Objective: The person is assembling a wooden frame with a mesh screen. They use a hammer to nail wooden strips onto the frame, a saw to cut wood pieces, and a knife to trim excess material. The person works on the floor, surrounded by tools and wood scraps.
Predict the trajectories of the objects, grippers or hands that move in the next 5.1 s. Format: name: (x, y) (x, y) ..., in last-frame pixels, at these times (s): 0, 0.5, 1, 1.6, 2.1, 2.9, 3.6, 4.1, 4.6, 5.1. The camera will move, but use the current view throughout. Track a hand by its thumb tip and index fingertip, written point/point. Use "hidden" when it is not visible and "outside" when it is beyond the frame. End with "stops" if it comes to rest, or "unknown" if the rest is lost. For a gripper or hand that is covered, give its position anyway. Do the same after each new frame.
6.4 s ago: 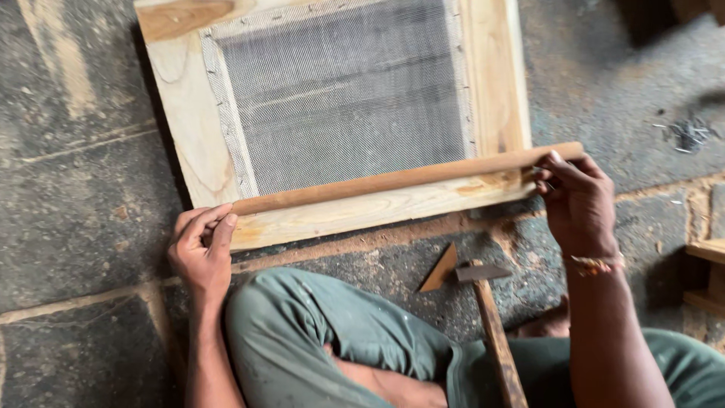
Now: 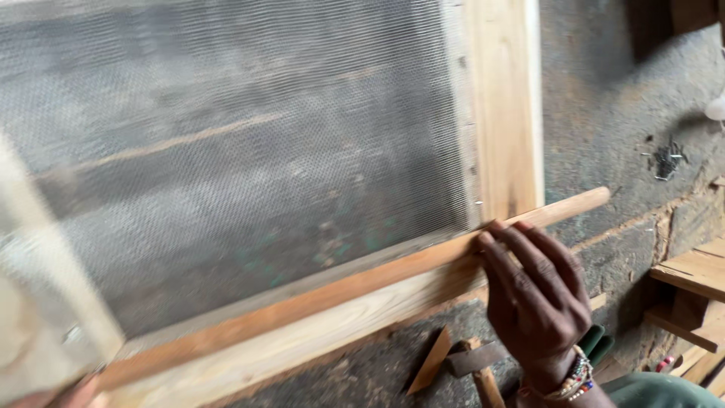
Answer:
thin wooden strip with mitred end: (362, 283) (381, 271) (381, 266) (389, 258) (402, 262) (363, 205) (394, 247) (417, 244) stops
right hand: (481, 248)/(483, 233) (477, 248)/(480, 235) (477, 252)/(469, 236) (482, 257)/(469, 233) (474, 268)/(470, 238) (544, 370)/(560, 361) (468, 315)/(486, 297) (594, 345)/(608, 332) (514, 225)/(512, 216) (509, 227)/(503, 230)

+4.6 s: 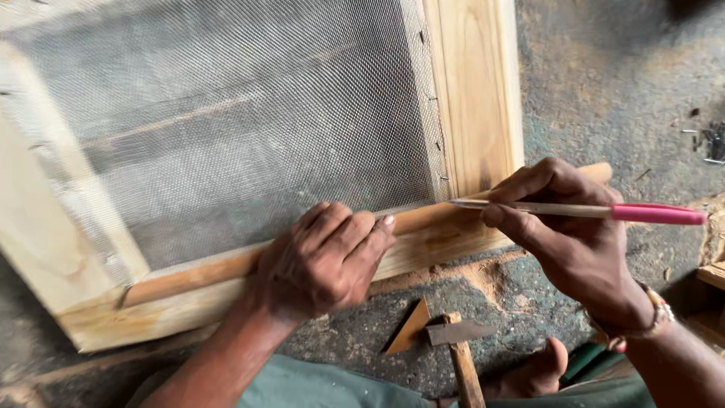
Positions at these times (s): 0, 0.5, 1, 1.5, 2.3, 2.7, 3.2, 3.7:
thin wooden strip with mitred end: (385, 228) (386, 230) (392, 229) (392, 228) (379, 229) outside outside outside
pen with pink cap: (580, 211) (569, 212) (571, 214) (572, 208) (567, 211) outside outside outside
left hand: (388, 234)/(383, 221) (385, 238)/(380, 225) (385, 239)/(383, 224) (388, 240)/(384, 224) (394, 242)/(380, 237) outside outside outside
right hand: (498, 213)/(499, 203) (484, 214)/(482, 217) (483, 218)/(479, 216) (482, 217)/(477, 218) (545, 200)/(540, 184) outside outside outside

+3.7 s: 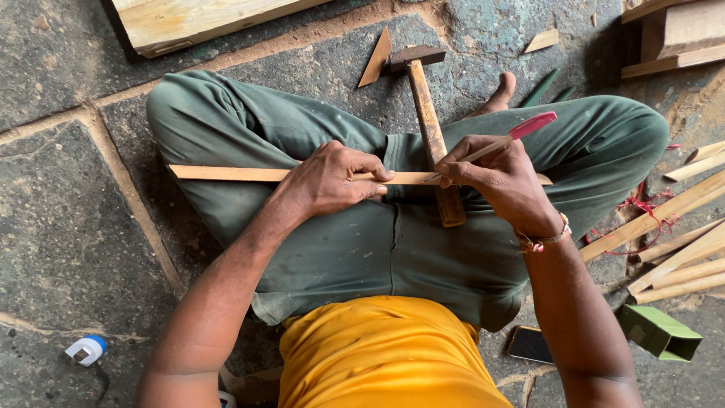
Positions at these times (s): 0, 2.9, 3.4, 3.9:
thin wooden strip with mitred end: (368, 178) hidden hidden (389, 103)

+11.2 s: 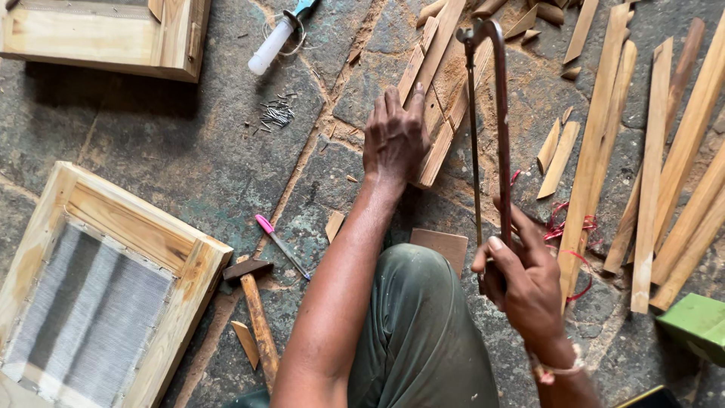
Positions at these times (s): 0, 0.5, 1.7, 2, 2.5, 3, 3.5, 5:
red-framed hacksaw: (493, 153) (588, 103) (466, 128) (467, 126) (466, 125) (464, 124) (459, 113) (452, 95)
right hand: (496, 245)/(498, 204) (574, 203)/(579, 166) (496, 219)/(499, 186) (495, 212)/(498, 179) (497, 210)/(501, 179) (492, 206)/(495, 174) (486, 194)/(491, 164) (486, 158)/(486, 130)

